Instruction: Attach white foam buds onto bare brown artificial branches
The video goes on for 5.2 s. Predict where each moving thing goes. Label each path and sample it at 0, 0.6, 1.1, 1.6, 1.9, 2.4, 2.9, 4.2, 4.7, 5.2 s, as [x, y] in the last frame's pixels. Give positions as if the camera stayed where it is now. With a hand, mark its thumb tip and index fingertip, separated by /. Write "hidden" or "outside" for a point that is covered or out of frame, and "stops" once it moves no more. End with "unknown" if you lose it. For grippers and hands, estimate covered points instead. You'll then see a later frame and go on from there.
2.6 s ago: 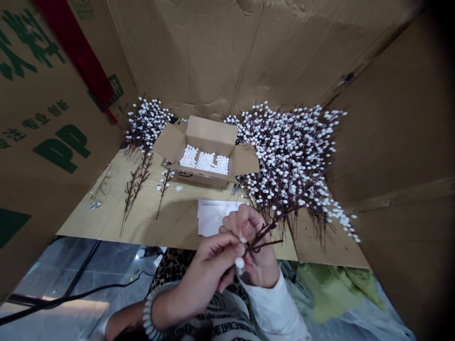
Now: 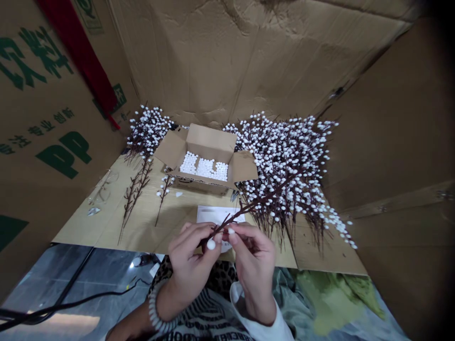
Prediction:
brown artificial branch: [238, 214] [238, 211] [236, 209] [224, 213] [215, 209] [210, 207] [213, 211] [234, 234] [227, 225] [224, 225]
left hand: [215, 233]/[220, 236] [217, 234]/[220, 239] [218, 232]/[221, 237] [217, 234]/[217, 228] [198, 223]/[201, 223] [190, 222]/[199, 224] [192, 223]/[199, 236] [211, 232]/[212, 248] [211, 227]/[209, 242] [212, 227]/[209, 241]
right hand: [227, 234]/[231, 229] [225, 237]/[230, 234] [225, 235]/[228, 236] [220, 232]/[222, 228] [223, 207]/[219, 202] [198, 170]/[197, 166] [200, 160]/[201, 158] [215, 208]/[209, 204] [218, 206]/[221, 208] [215, 201]/[214, 204]

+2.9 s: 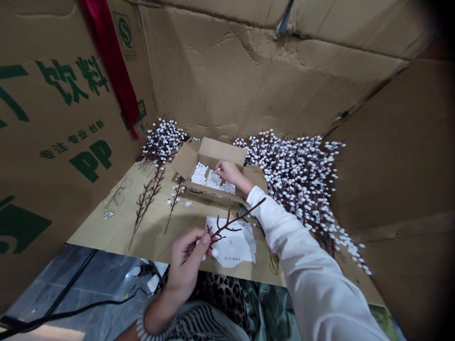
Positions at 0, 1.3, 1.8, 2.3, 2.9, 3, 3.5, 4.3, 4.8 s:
brown artificial branch: [229, 223] [250, 248] [241, 238] [238, 238] [255, 261] [258, 264] [264, 266] [270, 272] [271, 271]
white foam bud: hidden hidden hidden [228, 216] [234, 239] [237, 243] [241, 249] [243, 254] [242, 253]
left hand: [210, 233]/[215, 246] [228, 243]/[228, 260] [227, 238]/[223, 254] [226, 238]/[223, 252] [232, 249]/[228, 267] [235, 252]/[230, 271] [236, 252]/[234, 274] [235, 255]/[233, 278] [236, 256]/[239, 276]
right hand: [211, 171]/[212, 169] [230, 219]/[223, 216] [232, 218]/[233, 220] [228, 212]/[227, 216] [236, 238]/[233, 239] [240, 242]/[235, 244] [243, 248]/[237, 251] [249, 252]/[239, 255] [244, 250]/[240, 254]

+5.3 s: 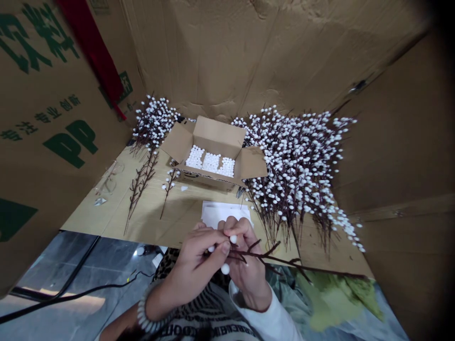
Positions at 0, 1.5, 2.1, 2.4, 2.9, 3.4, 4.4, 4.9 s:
brown artificial branch: [265, 257] [254, 243] [257, 248] [257, 247] [254, 245] [255, 247] [257, 250] [258, 250]
left hand: [229, 242]/[233, 259] [224, 236]/[227, 250] [227, 239]/[231, 256] [224, 236]/[227, 253] [225, 236]/[230, 250] [225, 236]/[228, 250] [225, 238]/[227, 254] [226, 238]/[231, 252]
right hand: [238, 235]/[231, 239] [241, 224]/[239, 232] [238, 225]/[238, 234] [239, 227]/[240, 235] [235, 226]/[240, 237] [236, 227]/[239, 238] [236, 230]/[237, 241] [235, 233]/[235, 243]

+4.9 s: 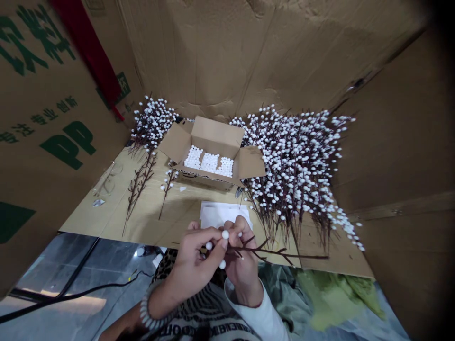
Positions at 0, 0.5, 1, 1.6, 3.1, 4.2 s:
brown artificial branch: [255, 250] [252, 247] [251, 247] [237, 232] [228, 223] [230, 227]
left hand: [223, 239]/[228, 252] [223, 236]/[227, 250] [224, 236]/[227, 251] [227, 232]/[219, 237] [218, 231]/[197, 233] [219, 237]/[203, 249]
right hand: [231, 234]/[233, 243] [233, 235]/[229, 234] [231, 234]/[232, 237] [246, 218]/[246, 225] [240, 227]/[236, 236] [236, 229]/[230, 236]

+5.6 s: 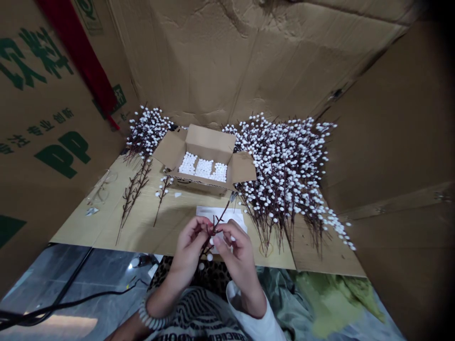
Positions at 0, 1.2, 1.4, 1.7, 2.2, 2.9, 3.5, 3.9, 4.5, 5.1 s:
brown artificial branch: [215, 227] [220, 228] [219, 231] [221, 234] [223, 239] [226, 245] [227, 248] [226, 245] [224, 244] [195, 225]
white foam bud: hidden hidden [219, 223] [218, 225] [219, 228] [220, 237] [219, 240] [218, 236] [216, 236] hidden
left hand: [211, 229]/[211, 228] [215, 232]/[213, 232] [216, 232]/[215, 235] [217, 234]/[216, 240] [217, 236]/[218, 245] [220, 244]/[217, 254] [221, 246]/[217, 256] [220, 242]/[216, 255] [218, 243]/[215, 253] [193, 230]/[194, 235]
right hand: [215, 234]/[211, 234] [228, 219]/[229, 220] [218, 224]/[221, 221] [218, 226]/[221, 222] [218, 230]/[222, 227] [218, 239]/[223, 236] [217, 241]/[223, 238] [217, 237]/[220, 234] [216, 237]/[217, 235] [207, 173]/[200, 170]

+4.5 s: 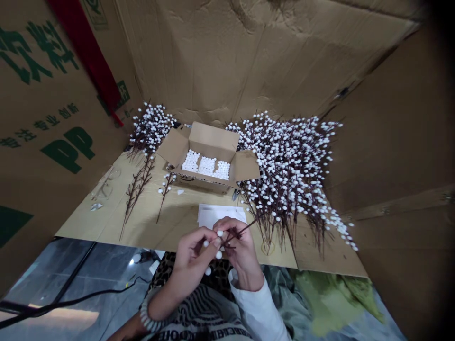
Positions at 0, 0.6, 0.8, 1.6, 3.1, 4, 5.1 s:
brown artificial branch: [228, 241] [199, 222] [191, 216] [184, 209] [202, 210] [200, 208] [209, 218]
left hand: [222, 239]/[218, 250] [197, 226]/[198, 231] [191, 221]/[190, 220] [187, 212]/[186, 214] [207, 214]/[208, 216] [205, 211]/[203, 216] [202, 222]/[207, 222]
right hand: [220, 233]/[220, 232] [210, 171]/[203, 167] [212, 174]/[204, 167] [204, 157]/[202, 156] [212, 214]/[205, 211] [233, 188]/[227, 189] [216, 222]/[214, 224]

